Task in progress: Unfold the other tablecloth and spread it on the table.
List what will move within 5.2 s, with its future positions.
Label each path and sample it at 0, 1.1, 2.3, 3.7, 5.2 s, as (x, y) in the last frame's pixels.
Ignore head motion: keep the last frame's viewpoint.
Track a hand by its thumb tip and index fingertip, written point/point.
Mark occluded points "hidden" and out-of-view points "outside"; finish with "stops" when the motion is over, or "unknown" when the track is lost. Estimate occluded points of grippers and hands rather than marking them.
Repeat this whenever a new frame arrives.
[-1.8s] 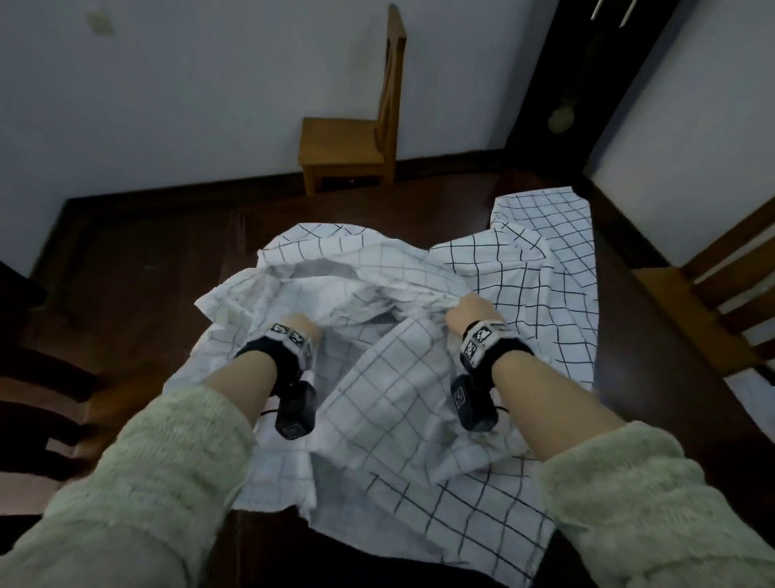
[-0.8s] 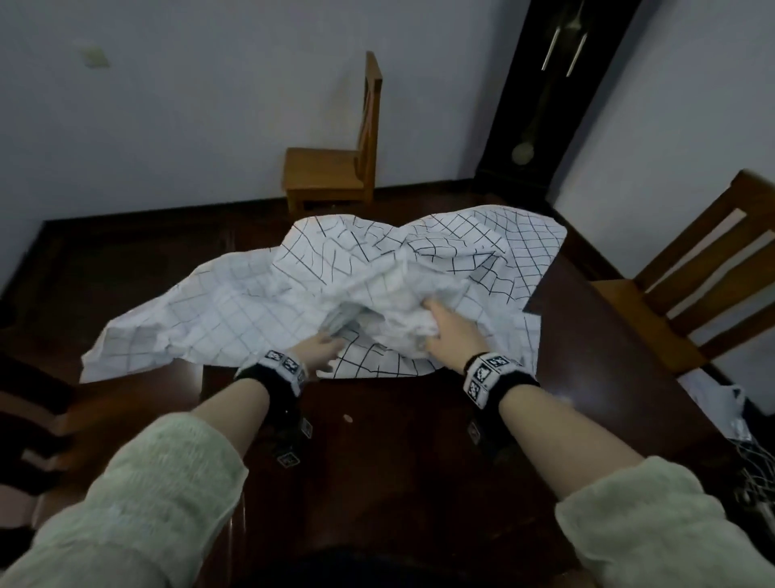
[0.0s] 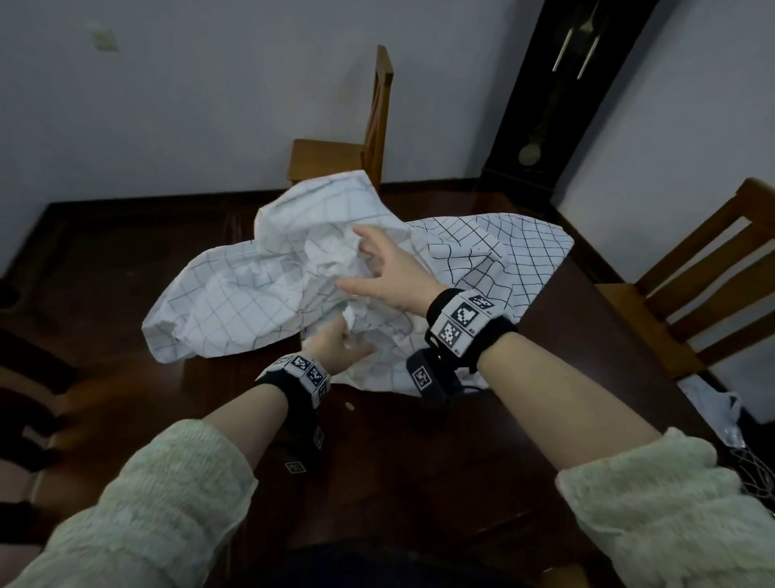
white grid-patterned tablecloth: (345, 267) (317, 299) (349, 294) (334, 325) (343, 290)
left hand: (376, 344)/(349, 331) (346, 433)/(335, 359) (267, 249)/(301, 236) (129, 421)/(125, 414) (299, 275)/(310, 269)
right hand: (342, 282)/(357, 232) (329, 332)/(341, 315) (305, 365)/(322, 346) (425, 332)/(414, 316) (464, 232)/(463, 226)

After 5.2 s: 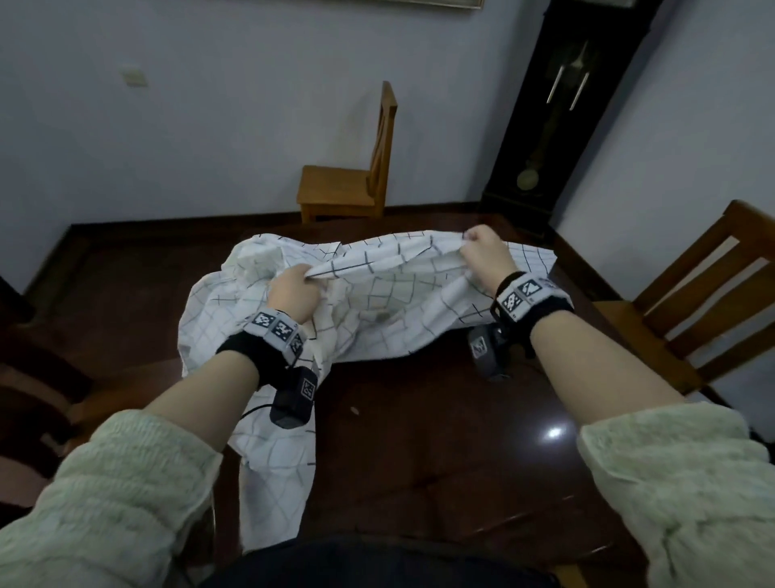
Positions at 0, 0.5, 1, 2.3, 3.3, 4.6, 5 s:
white grid-patterned tablecloth: (351, 297) (357, 308) (364, 307) (377, 326) (408, 385) (421, 375) (412, 367)
left hand: (312, 283)/(321, 278) (286, 295)/(283, 292) (317, 309)/(316, 299) (424, 426)/(429, 398) (382, 496)/(386, 490) outside outside
right hand: (460, 245)/(460, 240) (526, 321)/(536, 315) (602, 223)/(604, 215) (548, 407)/(588, 410) (497, 461)/(486, 453) (352, 562)/(354, 522) outside/(328, 586)

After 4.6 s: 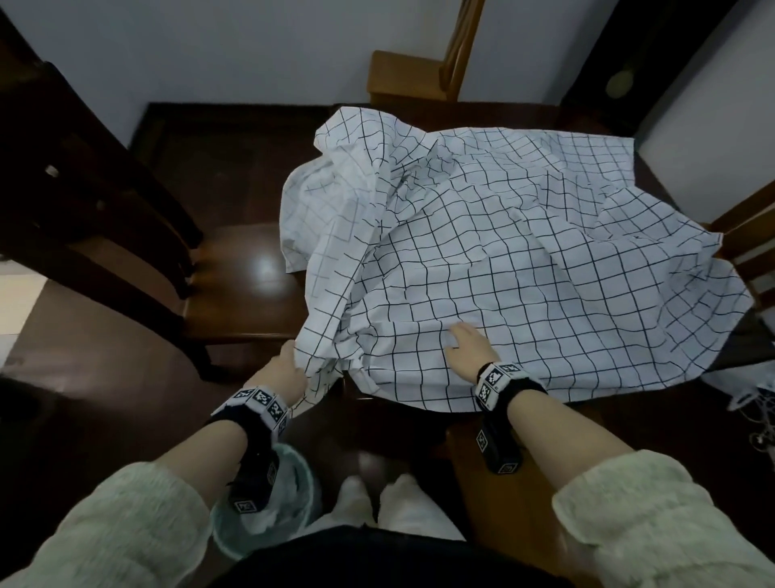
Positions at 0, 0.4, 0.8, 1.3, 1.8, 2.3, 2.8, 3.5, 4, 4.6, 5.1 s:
white grid-patterned tablecloth: (484, 261) (479, 250) (323, 232) stops
left hand: (296, 367)/(294, 342) (295, 437)/(288, 441) (328, 480)/(298, 501) (252, 570)/(245, 566) outside outside outside outside outside (84, 48)/(92, 56) (206, 44)/(206, 53)
right hand: (448, 347)/(446, 327) (434, 381)/(428, 360) (448, 442)/(441, 426) (394, 465)/(385, 458) (193, 520)/(204, 515) outside outside outside outside (121, 69)/(113, 66) (215, 72)/(219, 83)

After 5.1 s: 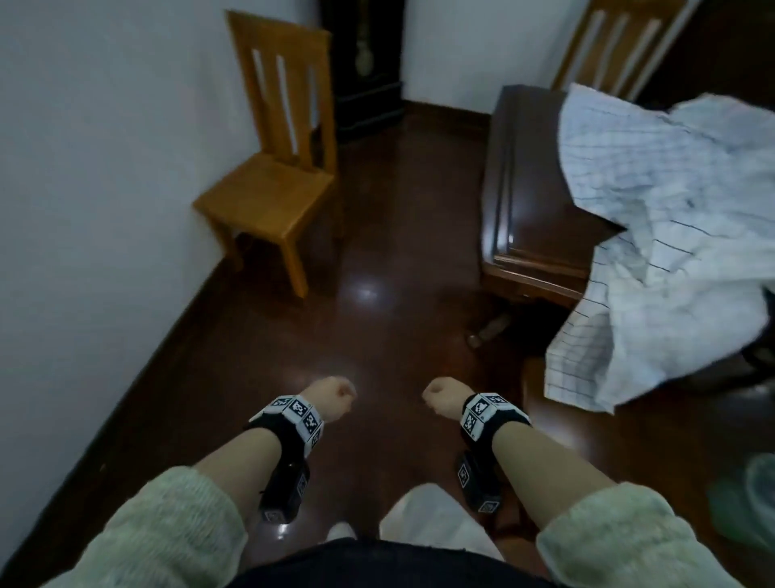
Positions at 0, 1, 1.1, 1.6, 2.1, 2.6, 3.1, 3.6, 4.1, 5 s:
white grid-patterned tablecloth: (672, 230) (709, 134) (704, 125) (701, 122) (744, 101) (768, 123) (760, 141) (754, 145) (744, 140) (696, 105)
left hand: (346, 394)/(356, 401) (540, 246)/(539, 252) (543, 241)/(543, 246) (541, 235)/(543, 238) (576, 235)/(567, 245) (581, 257)/(570, 260) (572, 243)/(564, 246) (525, 210)/(517, 223) (519, 218)/(498, 200) (518, 183)/(510, 193)
right hand: (428, 394)/(427, 398) (609, 297)/(636, 306) (612, 282)/(638, 297) (606, 289)/(617, 304) (611, 238)/(601, 245) (648, 265)/(639, 259) (690, 269)/(741, 242) (698, 284)/(707, 282) (689, 285)/(686, 288) (676, 219)/(679, 222)

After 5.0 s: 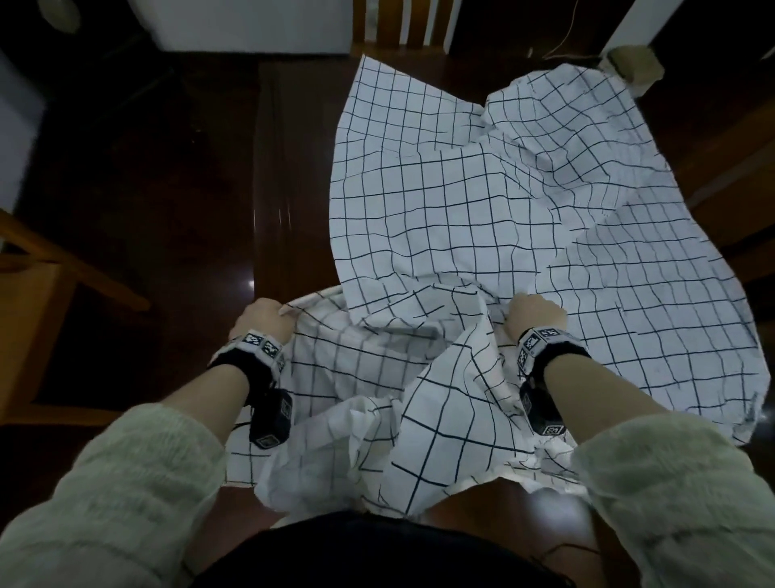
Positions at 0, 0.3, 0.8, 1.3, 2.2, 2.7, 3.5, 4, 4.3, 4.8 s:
white grid-patterned tablecloth: (496, 279) (485, 280) (492, 287) (470, 277) (443, 266) (447, 261) (424, 247) (424, 246) (415, 243) (408, 242)
left hand: (294, 311)/(287, 332) (219, 296)/(222, 318) (235, 298)/(213, 271) (313, 286)/(304, 265) (220, 266)/(198, 237) (303, 246)/(288, 225) (192, 232)/(180, 221) (292, 240)/(281, 217) (278, 203)/(258, 189) (242, 207)/(237, 216)
right hand: (517, 318)/(521, 318) (501, 319)/(515, 316) (504, 299)/(508, 290) (453, 288)/(455, 267) (481, 272)/(495, 253) (420, 241)/(425, 235) (465, 221)/(471, 207) (417, 212)/(405, 208) (422, 217)/(411, 225) (416, 201)/(422, 211)

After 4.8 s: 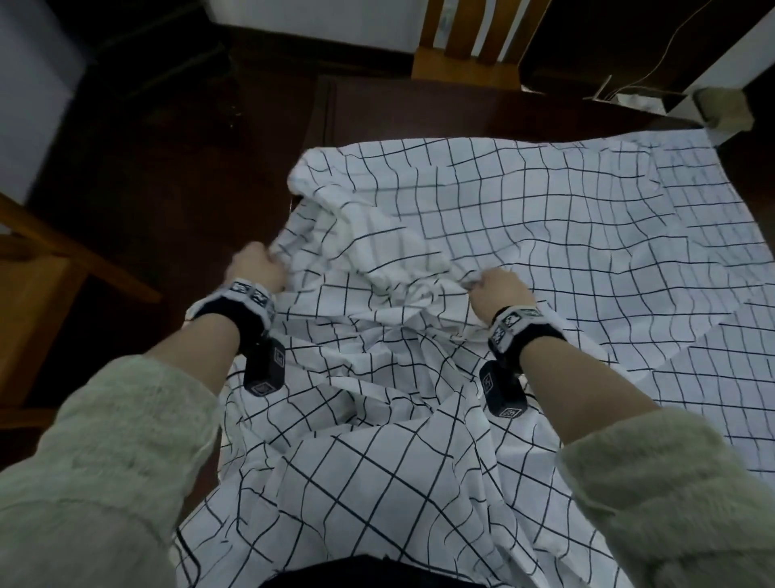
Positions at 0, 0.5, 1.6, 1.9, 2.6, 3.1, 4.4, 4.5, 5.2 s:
white grid-patterned tablecloth: (460, 333) (458, 327) (508, 365) (526, 455) (509, 549) (416, 449) (455, 201) (457, 191) (439, 205)
left hand: (272, 257)/(264, 265) (265, 248)/(223, 215) (318, 383)/(312, 365) (306, 475)/(292, 467) outside/(261, 553) (202, 481)/(219, 453) (314, 145)/(330, 133) (331, 130)/(348, 118) (366, 111)/(382, 109)
right hand: (478, 284)/(483, 298) (502, 260)/(520, 257) (442, 383)/(441, 378) (433, 457)/(447, 470) (377, 568)/(381, 517) (305, 461)/(332, 415) (360, 206)/(383, 213) (374, 192)/(396, 205) (340, 196)/(370, 190)

